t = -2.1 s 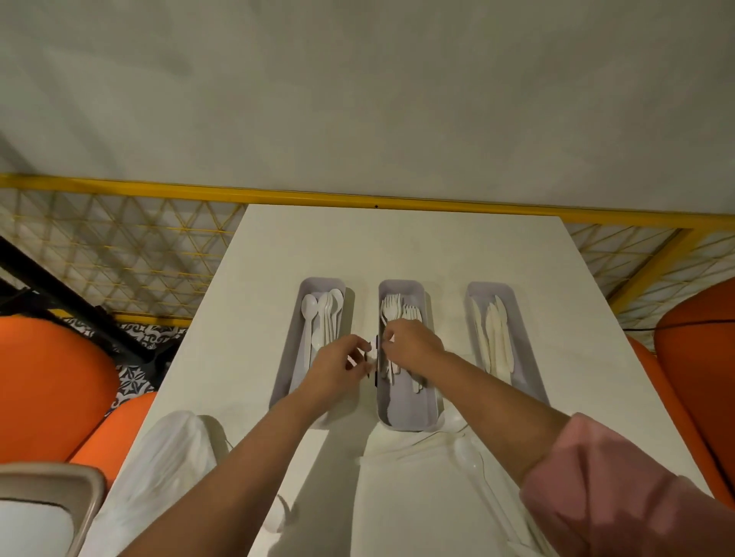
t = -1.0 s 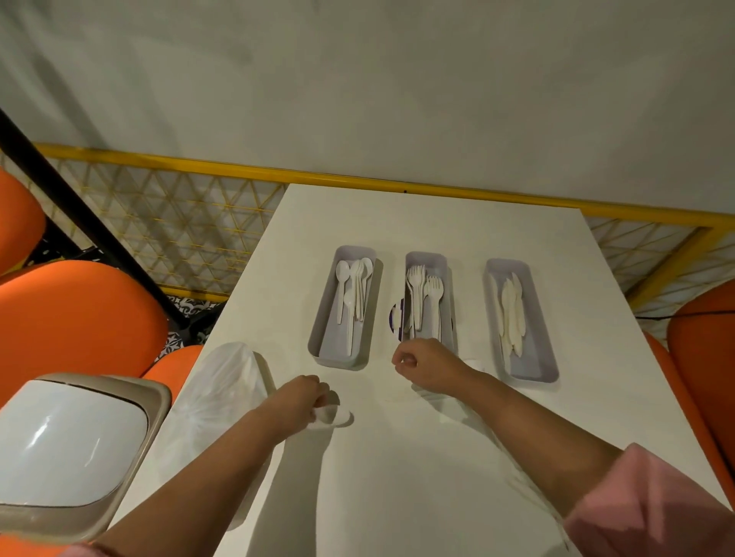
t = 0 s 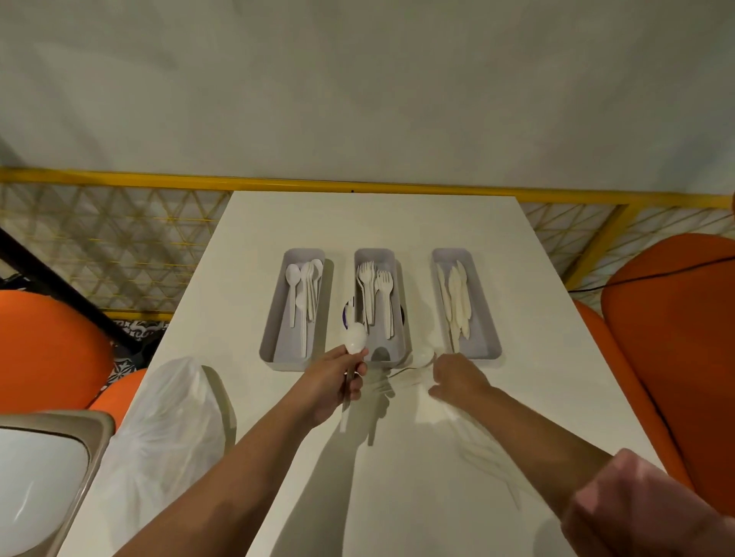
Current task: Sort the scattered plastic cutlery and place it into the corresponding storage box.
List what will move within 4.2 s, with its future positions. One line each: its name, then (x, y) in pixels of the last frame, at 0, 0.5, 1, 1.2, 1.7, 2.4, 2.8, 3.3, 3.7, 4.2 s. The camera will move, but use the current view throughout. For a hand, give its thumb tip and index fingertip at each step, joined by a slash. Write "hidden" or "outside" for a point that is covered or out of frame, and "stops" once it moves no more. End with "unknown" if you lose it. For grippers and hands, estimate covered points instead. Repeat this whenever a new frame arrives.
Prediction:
bunch of white plastic spoons: (351, 365) (356, 366) (370, 359) (362, 358) (352, 350) (370, 334) (397, 350) (387, 353) (385, 352) (375, 345)
white plastic spoon: (448, 404) (418, 376) (372, 356) hidden hidden hidden hidden hidden hidden hidden
white plastic spoon: (411, 365) (411, 365) (411, 365) (411, 365) (408, 362) (406, 335) (411, 337) hidden hidden hidden
white plastic spoon: hidden hidden hidden hidden (423, 351) (423, 351) (423, 351) (429, 371) (428, 377) (412, 356)
left hand: (365, 354)/(370, 354) (370, 354)/(377, 359) (374, 332)/(395, 352) (369, 334)/(384, 347) (358, 328)/(372, 340) (380, 321)/(390, 325) (416, 338)/(418, 347) (406, 350)/(403, 357) (398, 356)/(404, 354) (393, 341)/(396, 347)
right hand: (433, 388)/(436, 379) (411, 376)/(413, 346) (372, 342)/(377, 319) (404, 317)/(399, 308) (425, 347)/(418, 336) (420, 306)/(420, 320) (425, 318)/(428, 329) (442, 379)/(426, 354) (446, 383)/(429, 364) (419, 362)/(406, 356)

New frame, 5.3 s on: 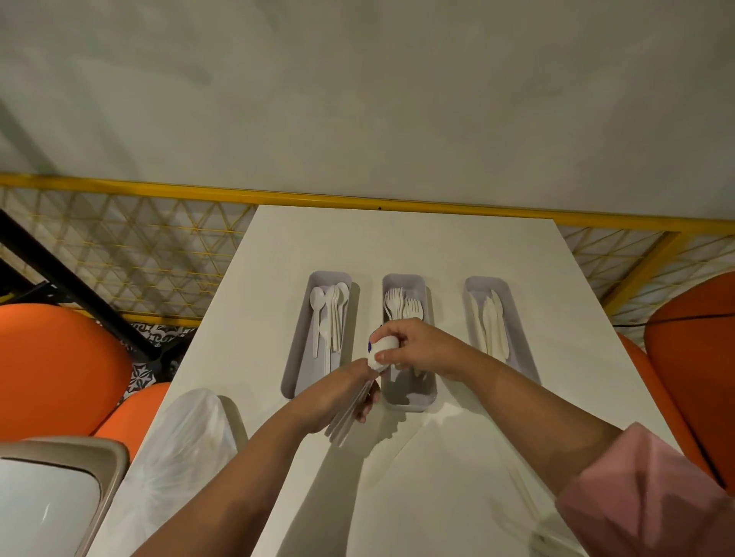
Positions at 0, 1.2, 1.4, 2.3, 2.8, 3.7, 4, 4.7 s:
bunch of white plastic spoons: (364, 388) (322, 302) (322, 297) (315, 317) stops
bunch of cream plastic knives: hidden hidden hidden (385, 414) (374, 461) (429, 420) (443, 425) (452, 447)
left hand: (382, 367)/(386, 384) (320, 311)/(318, 313) (319, 314)/(316, 303) (380, 387)/(383, 388) (370, 459)/(368, 458) (438, 421)/(450, 443) (452, 419)/(465, 446) (461, 434)/(471, 463)
right hand: (374, 356)/(368, 340) (345, 334)/(341, 307) (345, 334)/(341, 308) (400, 410)/(393, 413) (423, 448)/(413, 438) (437, 461)/(431, 460) (534, 489)/(528, 480) (513, 502)/(508, 482)

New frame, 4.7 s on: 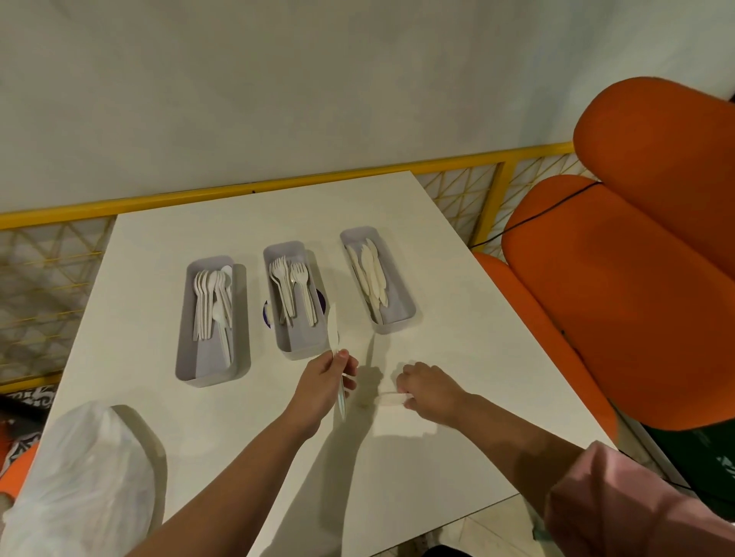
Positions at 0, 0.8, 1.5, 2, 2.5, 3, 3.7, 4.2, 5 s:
bunch of cream plastic knives: (338, 362) (331, 351) (328, 357) (334, 349) (352, 329) (358, 300) (374, 255) (369, 270) (369, 271)
cream plastic knife: (396, 396) (392, 398) (390, 399) (392, 365) (359, 301) hidden hidden hidden hidden
left hand: (342, 349)/(356, 369) (336, 331)/(352, 342) (326, 330)/(336, 337) (335, 323)/(346, 329) (349, 298)/(371, 305) (349, 268)/(366, 265) (356, 258)/(353, 259) (362, 290)/(354, 269) (313, 279)/(319, 283)
right hand: (403, 392)/(400, 380) (356, 393)/(336, 380) (419, 408)/(414, 389) (403, 361)/(394, 364) (355, 294)/(347, 281) (351, 262)/(341, 270) (372, 254)/(364, 256) (361, 270)/(360, 267) (318, 266)/(311, 268)

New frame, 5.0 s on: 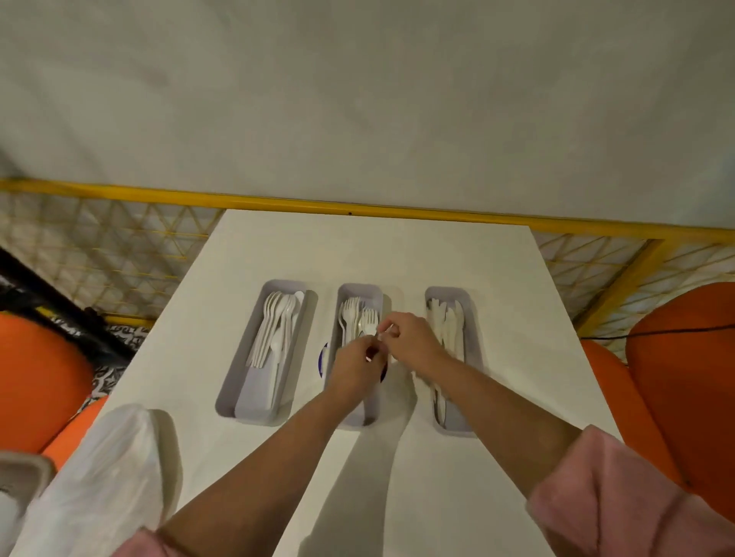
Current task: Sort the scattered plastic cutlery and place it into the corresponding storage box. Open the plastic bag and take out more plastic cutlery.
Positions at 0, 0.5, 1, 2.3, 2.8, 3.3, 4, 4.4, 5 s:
white plastic bag of cutlery: (101, 482) (99, 499) (148, 498) (382, 525) (387, 521) (378, 511) (366, 484) (372, 484) (365, 470)
left hand: (378, 348)/(383, 353) (178, 423)/(187, 416) (126, 496)/(86, 458) (365, 538)/(368, 495) (369, 485)/(375, 469) (372, 506)/(384, 484) (352, 461)/(360, 419) (331, 444)/(320, 446) (301, 445)/(312, 447)
right hand: (388, 334)/(379, 332) (230, 449)/(230, 431) (133, 500)/(115, 445) (398, 534)/(391, 511) (358, 505)/(361, 504) (368, 422)/(362, 443) (363, 454)/(353, 450) (375, 455)/(372, 441) (427, 425)/(411, 427)

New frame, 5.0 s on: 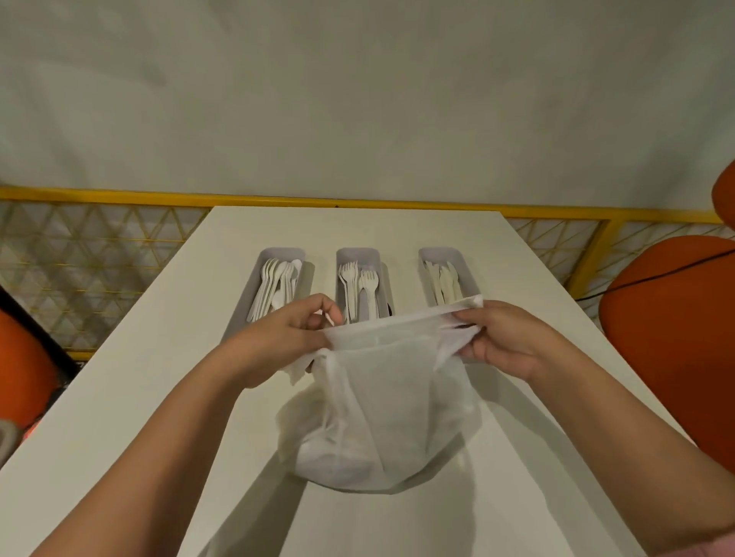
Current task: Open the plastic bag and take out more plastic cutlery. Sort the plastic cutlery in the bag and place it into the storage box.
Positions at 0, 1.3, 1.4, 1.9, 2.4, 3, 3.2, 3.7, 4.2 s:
white plastic bag of cutlery: (385, 402) (387, 424) (387, 422) (375, 428) (374, 419) (373, 417) (373, 416) (372, 425) (376, 432)
handful of mixed plastic cutlery: hidden hidden hidden hidden hidden (374, 393) (368, 391) (369, 385) (393, 350)
left hand: (328, 341)/(342, 331) (293, 380)/(306, 378) (303, 379)/(319, 379) (305, 364)/(311, 344) (301, 374)/(325, 347) (303, 374)/(327, 344) (298, 369)/(320, 337) (280, 381)/(304, 376) (293, 379)/(311, 383)
right hand: (450, 314)/(436, 312) (466, 380)/(451, 386) (470, 378)/(452, 380) (427, 391)/(406, 394) (433, 373)/(404, 354) (385, 418)/(380, 367) (385, 408)/(385, 391) (391, 400)/(391, 385) (401, 364)/(396, 355)

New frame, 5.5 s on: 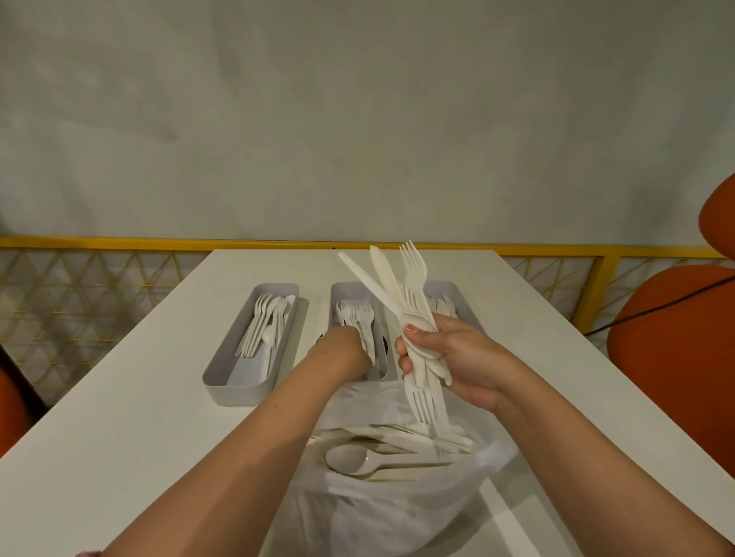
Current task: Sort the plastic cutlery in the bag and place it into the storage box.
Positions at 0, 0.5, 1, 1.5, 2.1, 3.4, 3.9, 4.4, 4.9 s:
handful of mixed plastic cutlery: (416, 333) (366, 294) (340, 278) (346, 291) (389, 314) (398, 326) (434, 331) (494, 295) (502, 323)
small white plastic spoon: hidden (284, 303) (268, 290) (263, 315) hidden hidden hidden hidden hidden
white plastic spoon: (388, 299) (339, 261) (310, 249) (316, 268) (320, 280) hidden hidden (278, 324) (278, 324)
cream plastic knife: (393, 287) (342, 250) (315, 238) (314, 254) (336, 265) (361, 306) (378, 316) (393, 293) (448, 313)
left hand: (362, 360)/(357, 364) (286, 311)/(287, 305) (260, 314)/(267, 292) (253, 256)/(257, 234) (288, 283)/(296, 290) (358, 305)/(368, 282) (350, 315)/(355, 321) (378, 309)/(391, 312) (446, 323)/(461, 329)
right hand: (399, 329)/(386, 322) (349, 290)/(339, 288) (321, 275)/(312, 271) (330, 290)/(322, 291) (359, 310)/(355, 312) (362, 325)/(367, 327) (407, 305)/(403, 326) (473, 265)/(469, 282) (486, 291)/(480, 302)

